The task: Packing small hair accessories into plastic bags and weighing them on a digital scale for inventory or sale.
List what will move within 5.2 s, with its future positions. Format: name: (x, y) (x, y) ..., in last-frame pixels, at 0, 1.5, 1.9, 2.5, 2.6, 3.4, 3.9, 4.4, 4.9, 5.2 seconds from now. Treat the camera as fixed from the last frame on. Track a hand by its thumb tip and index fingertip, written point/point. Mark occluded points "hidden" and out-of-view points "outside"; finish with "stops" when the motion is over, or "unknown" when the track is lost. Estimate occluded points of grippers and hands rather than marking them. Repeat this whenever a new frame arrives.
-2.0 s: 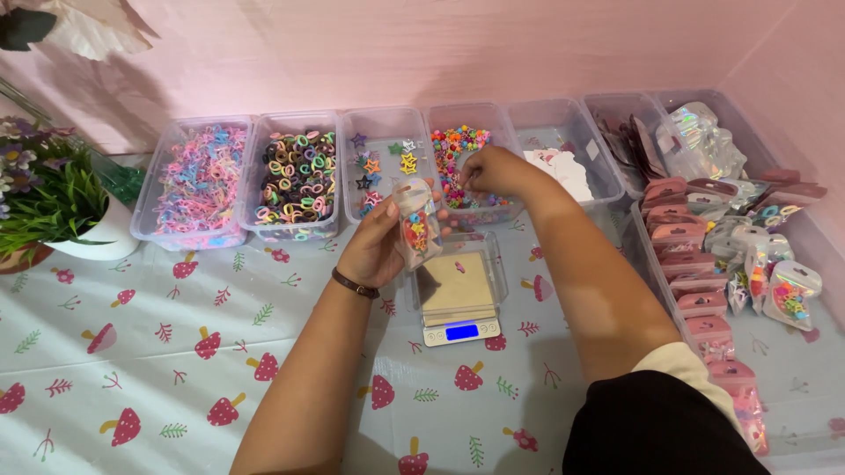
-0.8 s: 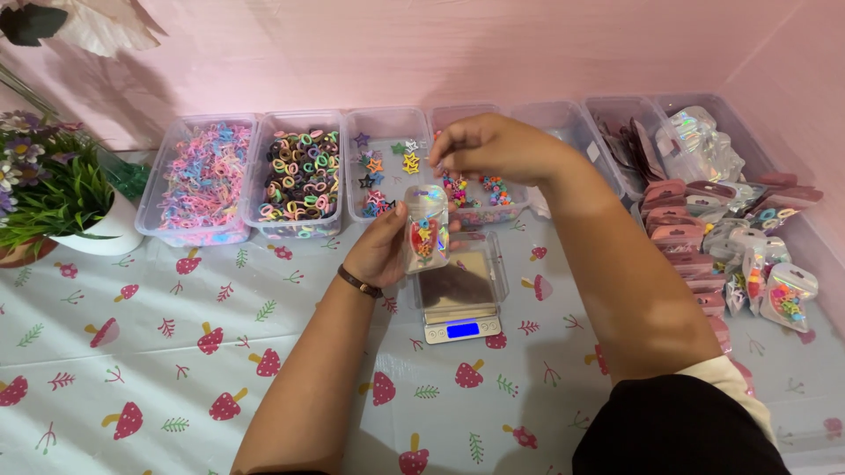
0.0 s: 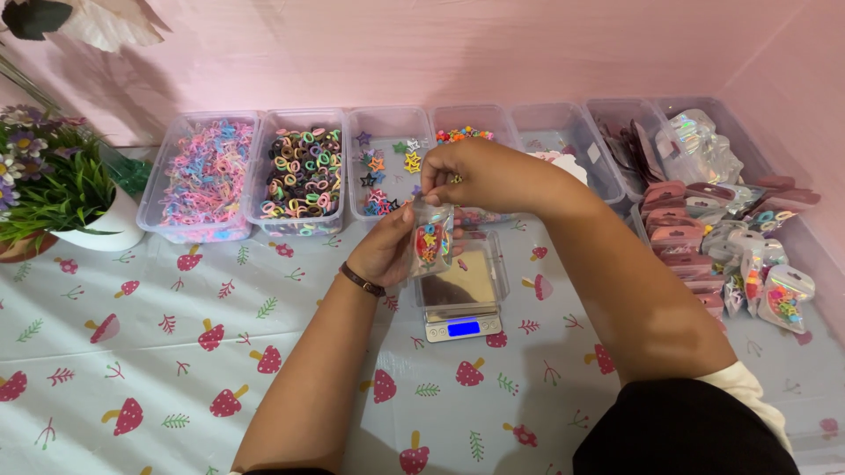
left hand: (411, 207)/(449, 202) (422, 222)/(447, 211) (419, 218)/(443, 207) (417, 225)/(446, 210) (412, 217)/(445, 202) (411, 216)/(444, 206) (410, 217)/(439, 205) (414, 223)/(443, 215) (419, 231)/(440, 223) (419, 227)/(440, 211)
right hand: (432, 202)/(432, 199) (441, 216)/(428, 225) (457, 210)/(438, 221) (425, 215)/(429, 211) (420, 225)/(428, 220) (424, 199)/(427, 190) (422, 209)/(433, 212) (414, 207)/(430, 226) stops

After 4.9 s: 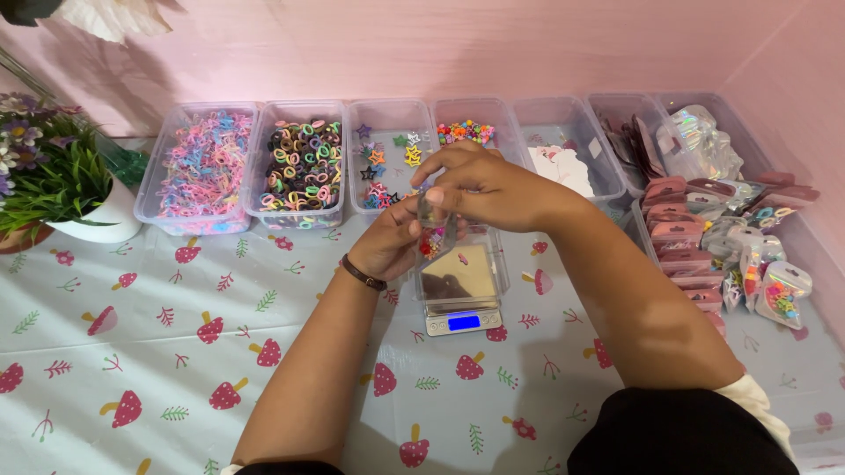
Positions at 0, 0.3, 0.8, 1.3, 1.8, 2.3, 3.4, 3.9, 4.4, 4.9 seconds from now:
holographic pouch filled with colorful clips: (436, 230) (434, 230) (428, 216) (416, 209) (419, 210) (430, 212) (430, 219) (429, 217) (429, 224) (429, 206)
small orange hair clip: hidden hidden hidden hidden (469, 176) (464, 143) (424, 186) hidden hidden hidden
left hand: (422, 224)/(443, 217) (422, 221)/(443, 204) (401, 190)/(447, 180) (388, 178)/(439, 174) (393, 180)/(440, 180) (408, 188)/(447, 182) (409, 197)/(448, 184) (406, 196)/(449, 189) (406, 195)/(447, 193) (417, 195)/(443, 196)
right hand: (425, 194)/(436, 221) (423, 200)/(440, 219) (446, 146)/(435, 175) (470, 204)/(464, 189) (481, 179)/(472, 172) (474, 152)/(466, 136) (431, 183)/(431, 182) (452, 176)/(426, 183) (430, 209)/(422, 210) (444, 197)/(438, 188)

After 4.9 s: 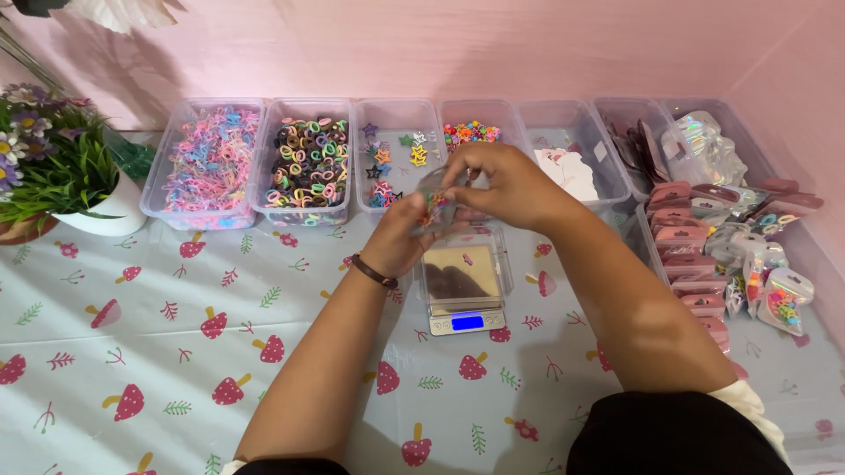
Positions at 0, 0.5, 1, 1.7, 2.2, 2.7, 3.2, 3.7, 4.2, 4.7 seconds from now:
holographic pouch filled with colorful clips: (434, 206) (456, 199) (457, 206) (477, 199) (518, 225) (825, 263) (752, 292) (729, 290) (772, 310) (768, 313)
left hand: (423, 195)/(448, 196) (462, 197)/(452, 180) (450, 191)/(449, 189) (461, 201)/(457, 187) (485, 210)/(493, 218) (576, 300)/(574, 301) (662, 361)/(655, 354) (645, 361)/(638, 351) (633, 376)/(623, 363) (626, 377)/(618, 362)
right hand: (449, 197)/(443, 188) (460, 195)/(460, 186) (462, 197)/(465, 192) (480, 182)/(479, 176) (533, 229)/(534, 210) (802, 282)/(811, 248) (744, 320)/(749, 293) (716, 303)/(740, 270) (751, 319)/(758, 285) (734, 332)/(783, 304)

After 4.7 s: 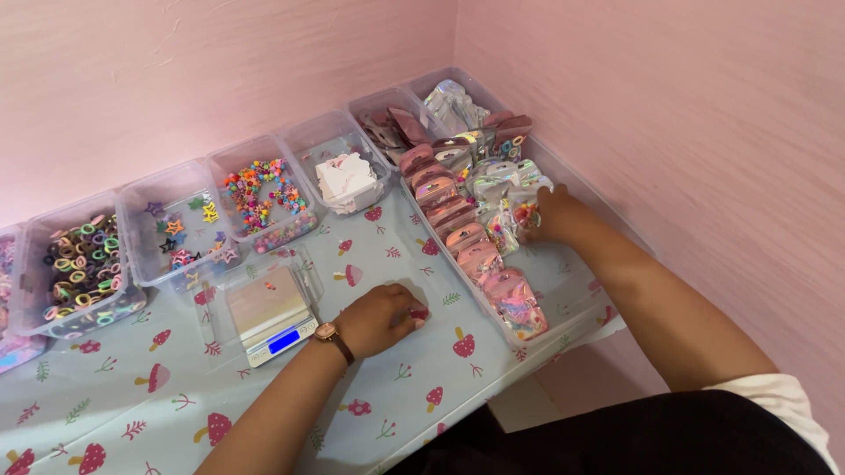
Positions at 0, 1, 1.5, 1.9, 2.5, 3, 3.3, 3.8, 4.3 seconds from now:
holographic zip pouch with clear front: hidden hidden hidden (442, 104) (442, 83) (258, 88) (196, 262) (209, 288) (178, 300)
left hand: (421, 321)/(422, 312) (346, 310)/(354, 296) (172, 332)/(171, 342) (180, 334)/(169, 364) (185, 333)/(178, 357) (183, 311)/(180, 319) (159, 282)/(163, 235) (181, 308)/(191, 253) (191, 336)/(197, 274)
right hand: (518, 243)/(544, 205) (524, 239)/(530, 193) (492, 111)/(481, 115) (453, 127)/(468, 115) (462, 84)/(463, 76) (281, 103)/(287, 94) (228, 263)/(223, 254) (242, 286)/(237, 277) (200, 288)/(180, 283)

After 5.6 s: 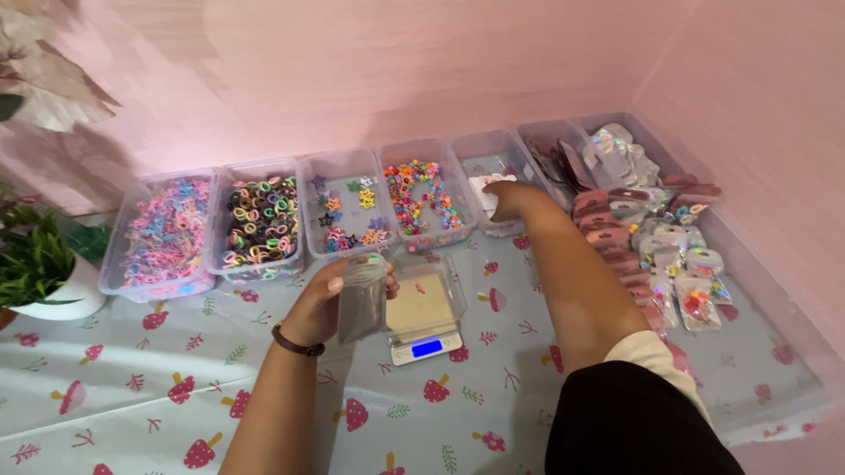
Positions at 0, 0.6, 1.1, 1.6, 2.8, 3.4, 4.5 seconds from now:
holographic zip pouch with clear front: (362, 300) (364, 297) (362, 296) (363, 296) (365, 295) (384, 294) (387, 303)
small white card with pink heart: hidden hidden hidden hidden (492, 204) (489, 154) (387, 287)
left hand: (344, 277)/(379, 259) (348, 278)/(389, 263) (345, 278)/(388, 261) (346, 275)/(385, 259) (351, 275)/(385, 259) (371, 272)/(400, 264) (372, 277)/(404, 277)
right hand: (493, 222)/(483, 193) (507, 169)/(505, 145) (495, 194)/(485, 176) (507, 177)/(496, 176) (491, 219)/(483, 202) (498, 155)/(492, 134) (412, 264)/(396, 265)

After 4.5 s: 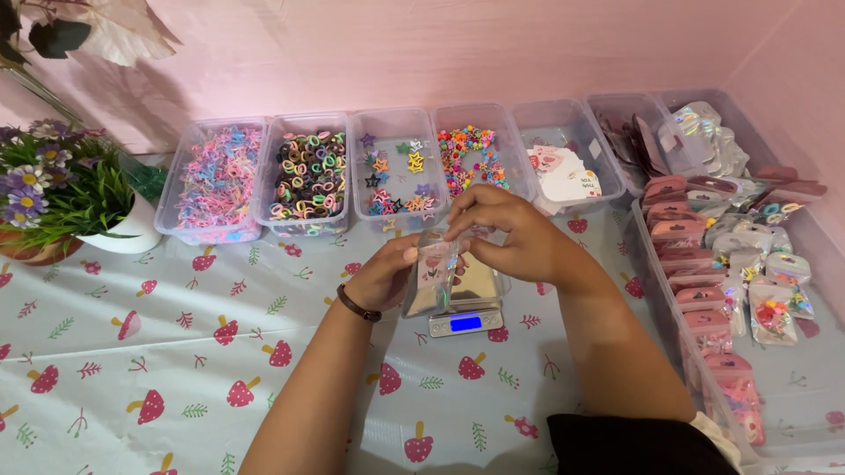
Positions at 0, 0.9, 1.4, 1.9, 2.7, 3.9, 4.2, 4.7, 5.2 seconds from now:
holographic zip pouch with clear front: (433, 277) (447, 311) (446, 307) (410, 245) (393, 238) (419, 252) (427, 260) (435, 272) (432, 271)
small white card with pink heart: (436, 261) (454, 307) (451, 301) (408, 240) (393, 232) (420, 248) (427, 254) (435, 267) (430, 269)
small green hair clip: hidden hidden hidden hidden hidden (469, 165) (431, 203) (428, 239) (429, 280)
left hand: (420, 249)/(452, 252) (452, 276)/(471, 287) (452, 266)/(477, 287) (384, 220)/(422, 214) (365, 218)/(402, 205) (395, 228)/(436, 217) (408, 233)/(448, 227) (420, 240)/(451, 241) (415, 234)/(447, 240)
right hand: (464, 239)/(447, 239) (464, 287)/(452, 274) (463, 278)/(456, 278) (511, 175)/(506, 166) (478, 194)/(469, 192) (471, 168)/(466, 160) (443, 197)/(431, 195) (436, 242)/(435, 249) (435, 235)/(427, 250)

